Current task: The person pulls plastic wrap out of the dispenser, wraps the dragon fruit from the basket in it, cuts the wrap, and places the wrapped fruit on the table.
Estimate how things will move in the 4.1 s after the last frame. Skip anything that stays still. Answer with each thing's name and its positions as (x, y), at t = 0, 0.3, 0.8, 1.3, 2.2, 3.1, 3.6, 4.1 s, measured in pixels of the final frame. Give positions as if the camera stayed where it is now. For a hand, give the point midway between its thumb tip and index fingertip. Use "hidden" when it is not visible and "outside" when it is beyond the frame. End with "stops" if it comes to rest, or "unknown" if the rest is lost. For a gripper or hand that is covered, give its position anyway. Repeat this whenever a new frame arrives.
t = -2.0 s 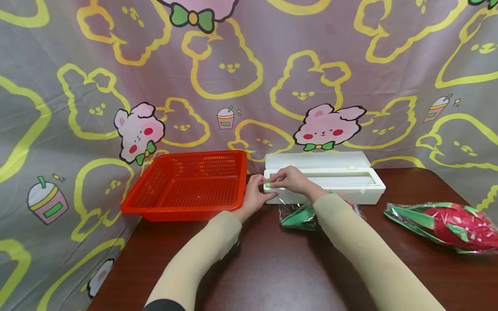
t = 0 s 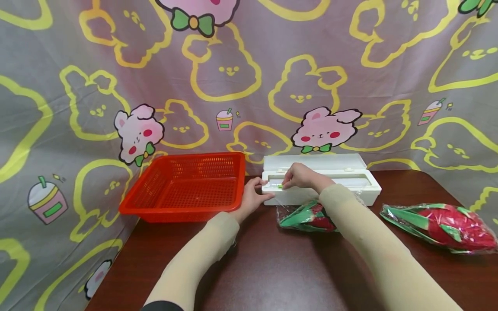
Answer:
small green slide cutter: (280, 187) (284, 187) (285, 186) (284, 186) (288, 186) (315, 186) (319, 186) (325, 186)
right hand: (284, 188) (287, 188) (288, 188) (285, 187) (289, 188) (315, 187) (319, 187) (326, 187)

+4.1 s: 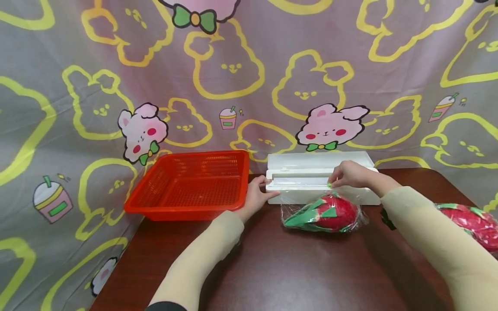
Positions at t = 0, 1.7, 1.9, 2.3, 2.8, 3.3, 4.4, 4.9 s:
small green slide cutter: (330, 186) (374, 184) (377, 184) (383, 185) hidden hidden hidden (384, 186)
clear plastic wrap sheet: (324, 206) (324, 206) (324, 206) (324, 206) (324, 206) (324, 209) (328, 214) (329, 218)
left hand: (275, 189) (275, 189) (276, 188) (276, 188) (278, 187) (282, 189) (293, 201) (307, 210)
right hand: (331, 186) (377, 187) unknown

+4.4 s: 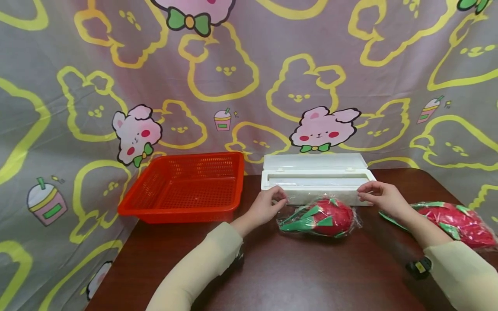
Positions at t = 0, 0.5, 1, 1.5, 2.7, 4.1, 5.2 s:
left hand: (288, 201) (301, 210) (308, 222) (308, 225) (316, 214) (280, 228) (301, 223)
right hand: (358, 194) (351, 207) (344, 212) (347, 211) (331, 205) (326, 206) (327, 205)

